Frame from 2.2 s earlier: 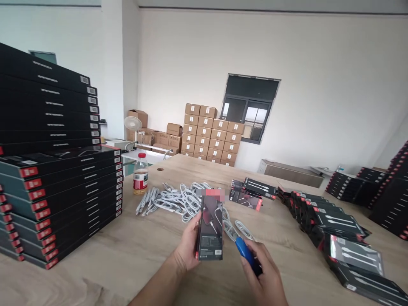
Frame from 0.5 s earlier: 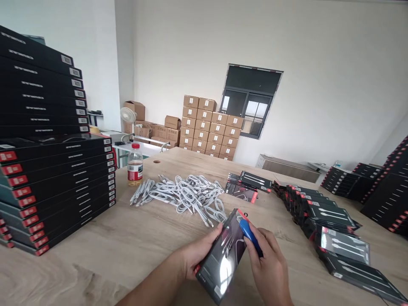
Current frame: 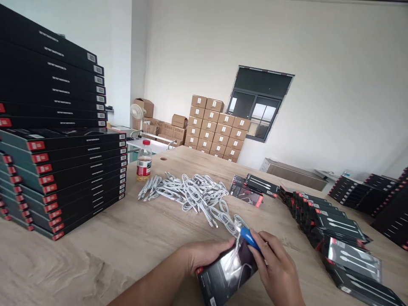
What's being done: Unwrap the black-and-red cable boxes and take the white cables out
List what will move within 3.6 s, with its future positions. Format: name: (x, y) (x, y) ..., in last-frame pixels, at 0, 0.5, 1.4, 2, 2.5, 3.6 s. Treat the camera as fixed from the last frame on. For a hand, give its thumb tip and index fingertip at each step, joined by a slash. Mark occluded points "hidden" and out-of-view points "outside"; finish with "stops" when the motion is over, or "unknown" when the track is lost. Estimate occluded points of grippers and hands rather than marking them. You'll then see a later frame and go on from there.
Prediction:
black-and-red cable box: (228, 270) (219, 222) (214, 215) (230, 225) (228, 236) hidden
blue utility knife: (251, 241) (240, 244) (242, 244) (244, 263) (284, 276) hidden
clear plastic wrapper: (229, 269) (218, 224) (216, 230) (231, 234) (224, 252) hidden
left hand: (233, 232)/(238, 261) (209, 204)/(230, 221) (210, 204)/(220, 204) (235, 228)/(239, 222) (224, 214)/(237, 231) unknown
right hand: (253, 247)/(250, 231) (245, 250)/(239, 236) (240, 247)/(237, 236) (239, 237)/(238, 234) (277, 251)/(281, 248) (284, 234)/(290, 254)

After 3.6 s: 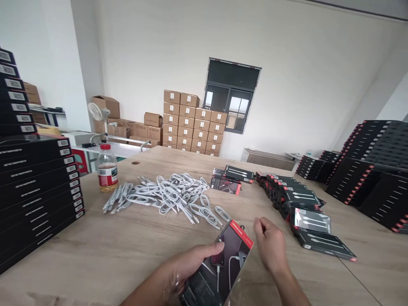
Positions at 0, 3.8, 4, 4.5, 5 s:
black-and-red cable box: hidden (197, 223) (188, 224) (192, 233) (188, 235)
right hand: (257, 218)/(263, 235) (197, 253)/(196, 246) (220, 234)/(210, 225) (215, 235)/(205, 237) (218, 252)/(210, 241)

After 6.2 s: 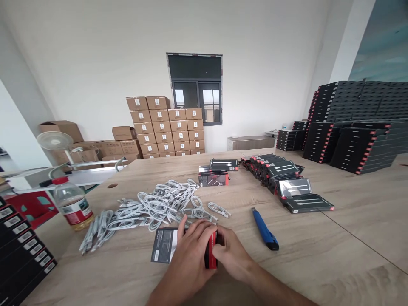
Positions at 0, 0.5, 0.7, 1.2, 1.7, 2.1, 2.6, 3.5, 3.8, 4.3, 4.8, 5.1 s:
black-and-red cable box: (185, 247) (182, 248) (179, 244) (177, 245) (170, 246) (173, 247) (162, 259) (153, 280) (153, 283) (155, 274) (176, 247) (183, 235)
coiled white cable: hidden hidden hidden hidden hidden (206, 238) (206, 236) (201, 258) (212, 218) (213, 214) stops
left hand: (211, 260)/(223, 230) (205, 255)/(212, 228) (201, 247)/(205, 221) (199, 240)/(206, 220) (195, 234)/(200, 217) (194, 242)/(199, 217) (195, 253)/(197, 221) (201, 230)/(201, 237) (196, 234)/(199, 241) (199, 269)/(197, 228) (198, 244)/(195, 208) (198, 229)/(174, 204)
right hand: (215, 249)/(204, 240) (211, 243)/(205, 230) (214, 232)/(211, 214) (214, 227)/(206, 230) (207, 231)/(200, 231) (216, 222)/(219, 227) (223, 228)/(222, 229) (215, 236)/(220, 243) (229, 210)/(225, 220) (231, 212)/(228, 213) (207, 242)/(196, 229) (217, 235)/(215, 209)

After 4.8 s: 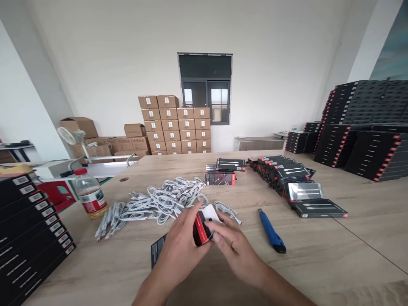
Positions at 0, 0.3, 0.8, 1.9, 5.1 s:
black-and-red cable box: (185, 240) (192, 229) (212, 239) (211, 247) hidden
left hand: (205, 238)/(203, 204) (206, 224)/(184, 199) (200, 222)/(206, 216) (199, 231)/(208, 231) unknown
right hand: (214, 237)/(204, 224) (225, 231)/(223, 205) (227, 231)/(222, 214) (228, 232)/(220, 230) (236, 165)/(237, 167)

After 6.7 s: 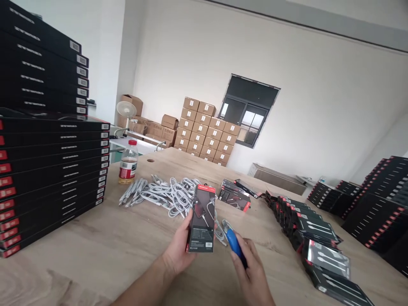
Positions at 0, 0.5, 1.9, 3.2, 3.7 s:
blue utility knife: (235, 246) (223, 252) (223, 251) (252, 241) (249, 242)
right hand: (235, 251)/(232, 233) (224, 258)/(221, 240) (225, 256)/(221, 239) (251, 246)/(252, 230) (248, 245)/(248, 232)

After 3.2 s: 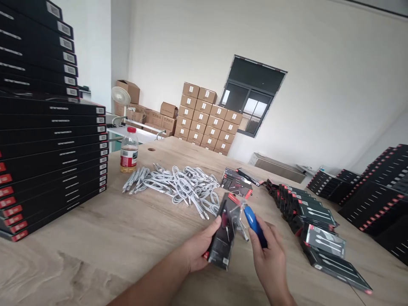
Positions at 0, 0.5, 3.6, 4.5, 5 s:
blue utility knife: (254, 226) (251, 227) (231, 266) (223, 238) (227, 237)
black-and-red cable box: hidden (206, 209) (206, 211) (201, 197) (209, 208)
right hand: (254, 231)/(255, 216) (251, 230)/(251, 219) outside/(298, 292) (220, 246)/(216, 231) (225, 231)/(219, 233)

